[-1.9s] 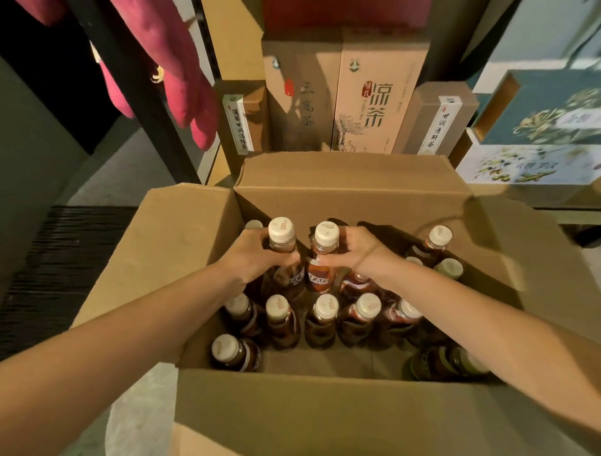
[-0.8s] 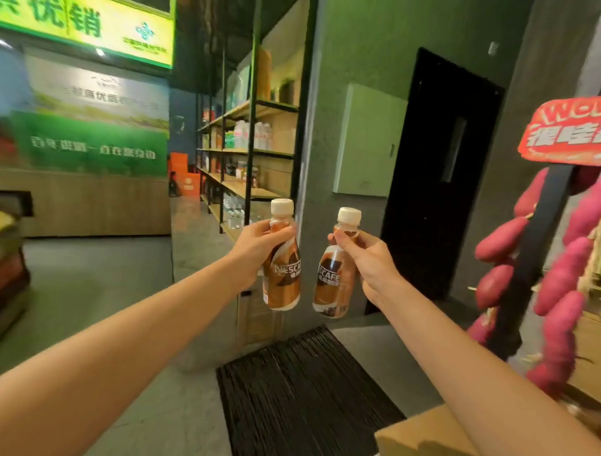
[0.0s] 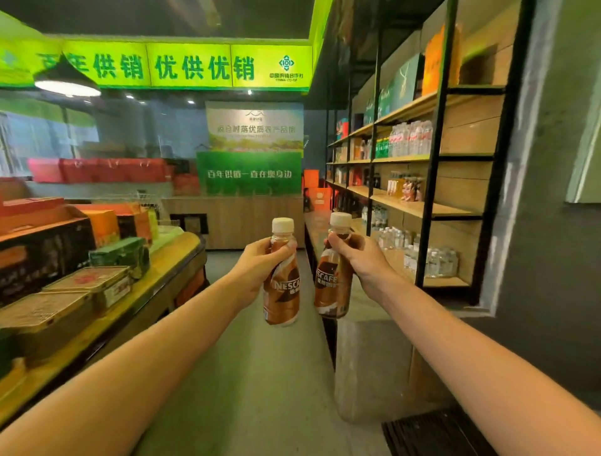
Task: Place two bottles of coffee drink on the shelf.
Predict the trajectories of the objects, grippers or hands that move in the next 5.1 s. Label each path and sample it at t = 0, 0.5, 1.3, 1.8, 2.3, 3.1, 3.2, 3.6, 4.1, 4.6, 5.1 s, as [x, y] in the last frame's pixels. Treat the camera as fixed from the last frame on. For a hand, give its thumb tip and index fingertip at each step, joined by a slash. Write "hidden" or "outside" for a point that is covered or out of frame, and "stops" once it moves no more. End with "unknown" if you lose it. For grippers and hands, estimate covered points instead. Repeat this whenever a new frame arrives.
brown Nescafe coffee bottle: [282, 275] [278, 221] [285, 200] [323, 195] [360, 192] [391, 189] [392, 189] [394, 190] [400, 192] [404, 193] [410, 193]
brown Nescafe coffee bottle: [334, 269] [304, 222] [300, 203] [336, 196] [372, 192] [395, 189] [395, 189] [396, 189] [402, 191] [405, 192] [411, 192]
left hand: [293, 242]/[294, 243] [282, 206]/[282, 207] [290, 193]/[290, 194] [328, 188]/[329, 189] [364, 185]/[366, 188] [394, 182]/[395, 182] [395, 182]/[396, 182] [392, 191]/[396, 190] [395, 200]/[400, 199] [397, 200]/[405, 198] [403, 200]/[411, 200]
right hand: [323, 232]/[324, 236] [298, 203]/[298, 206] [297, 192]/[298, 194] [335, 186]/[337, 188] [370, 183]/[373, 185] [397, 183]/[399, 184] [398, 184]/[400, 184] [393, 192]/[403, 192] [396, 199]/[404, 200] [399, 200]/[407, 202] [403, 201]/[412, 204]

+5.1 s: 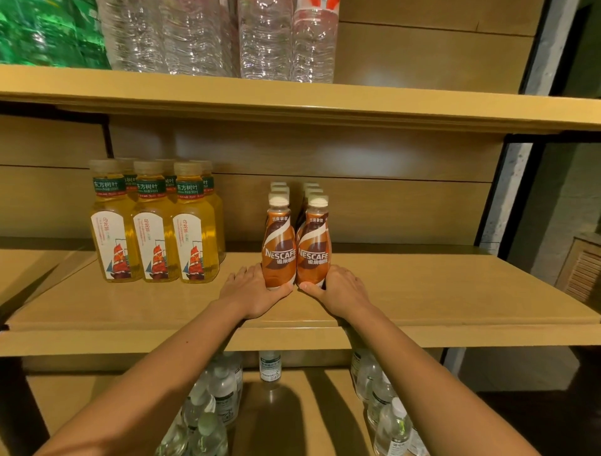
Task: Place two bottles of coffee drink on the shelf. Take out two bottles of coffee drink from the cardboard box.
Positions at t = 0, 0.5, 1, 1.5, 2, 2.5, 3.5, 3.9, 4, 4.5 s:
left hand: [294, 283]/[270, 266] [287, 277]/[256, 258] outside unknown
right hand: [296, 284]/[317, 281] [325, 283]/[354, 268] outside unknown

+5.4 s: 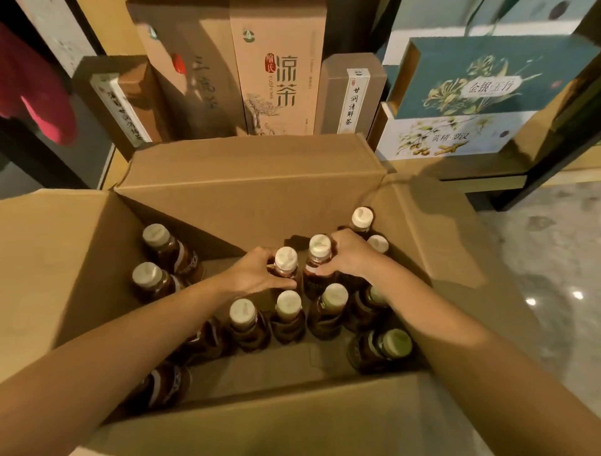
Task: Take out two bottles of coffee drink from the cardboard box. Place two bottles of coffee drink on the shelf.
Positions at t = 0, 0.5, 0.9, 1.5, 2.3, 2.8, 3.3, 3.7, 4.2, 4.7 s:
brown Nescafe coffee bottle: [285, 272] [274, 263] [131, 211] hidden hidden hidden hidden hidden hidden hidden
brown Nescafe coffee bottle: [318, 264] [308, 253] [212, 176] hidden hidden hidden hidden hidden hidden hidden
left hand: [296, 284]/[295, 272] [281, 261]/[284, 252] [127, 170]/[129, 155] unknown
right hand: [306, 276]/[313, 253] [296, 253]/[298, 235] [180, 157]/[178, 128] unknown

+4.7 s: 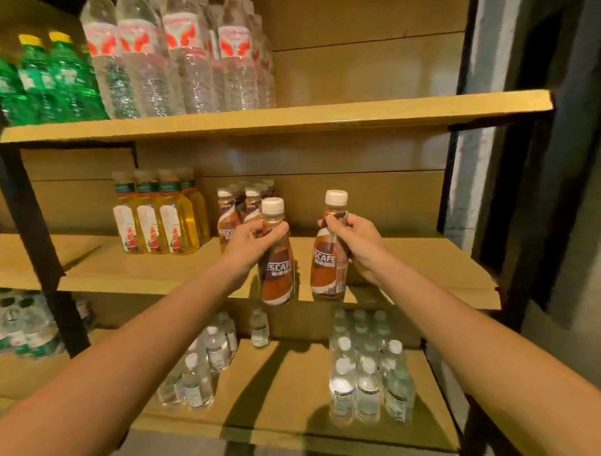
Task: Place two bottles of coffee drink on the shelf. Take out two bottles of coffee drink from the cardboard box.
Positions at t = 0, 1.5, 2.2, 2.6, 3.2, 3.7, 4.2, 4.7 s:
brown Nescafe coffee bottle: [276, 255] [305, 230] [311, 219] [305, 210] hidden hidden hidden hidden
brown Nescafe coffee bottle: [331, 248] [332, 230] [335, 219] [329, 214] hidden hidden hidden hidden
left hand: [287, 224]/[286, 225] [313, 257]/[299, 257] [318, 242]/[304, 244] [331, 237]/[321, 220] outside unknown
right hand: [324, 216]/[319, 219] [324, 260]/[342, 260] [327, 245]/[340, 242] [347, 247]/[369, 235] outside unknown

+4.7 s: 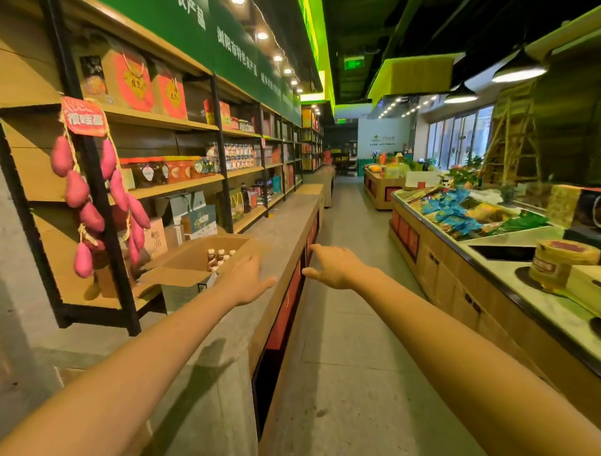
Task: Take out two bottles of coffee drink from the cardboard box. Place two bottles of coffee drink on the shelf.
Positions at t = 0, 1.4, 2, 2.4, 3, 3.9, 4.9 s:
brown Nescafe coffee bottle: hidden [212, 283] [212, 283] [213, 285] [213, 283] [189, 215] [247, 302]
brown Nescafe coffee bottle: hidden [219, 274] [219, 274] [219, 273] [220, 271] [188, 213] [201, 299]
left hand: [278, 277]/[264, 266] [209, 251]/[193, 250] [217, 270]/[200, 271] [216, 283]/[202, 286] [216, 281]/[207, 285] [179, 209]/[176, 210] [229, 259]/[228, 270]
right hand: [299, 269]/[310, 245] [210, 250]/[204, 246] [218, 271]/[203, 271] [221, 277]/[210, 279] [219, 278]/[215, 277] [176, 210]/[172, 209] [209, 263]/[163, 293]

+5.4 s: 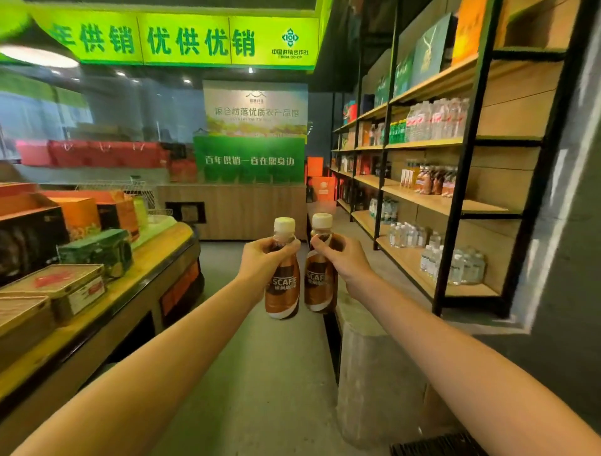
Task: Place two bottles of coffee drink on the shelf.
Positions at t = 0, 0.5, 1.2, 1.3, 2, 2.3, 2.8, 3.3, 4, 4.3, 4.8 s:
brown Nescafe coffee bottle: [283, 271] [284, 209] [318, 189] [326, 191] [392, 180] [407, 177] [419, 178] [428, 182] [447, 185] [450, 185] [423, 171]
brown Nescafe coffee bottle: [320, 266] [306, 208] [335, 194] [343, 195] [401, 183] [414, 178] [425, 179] [430, 181] [447, 184] [451, 184] [426, 173]
left hand: [298, 241]/[292, 240] [292, 189]/[289, 190] [323, 181]/[322, 180] [333, 181]/[333, 182] [397, 173]/[400, 174] [414, 170]/[417, 169] [428, 173]/[427, 172] [425, 192]/[431, 190] [441, 192]/[448, 201] [442, 192]/[449, 202] [422, 176]/[430, 174]
right hand: [311, 237]/[314, 235] [301, 190]/[303, 190] [334, 185]/[336, 187] [343, 184]/[346, 186] [406, 177]/[409, 177] [423, 172]/[427, 173] [435, 176]/[438, 176] [428, 191]/[438, 196] [444, 195]/[459, 200] [446, 195]/[463, 200] [429, 186]/[444, 184]

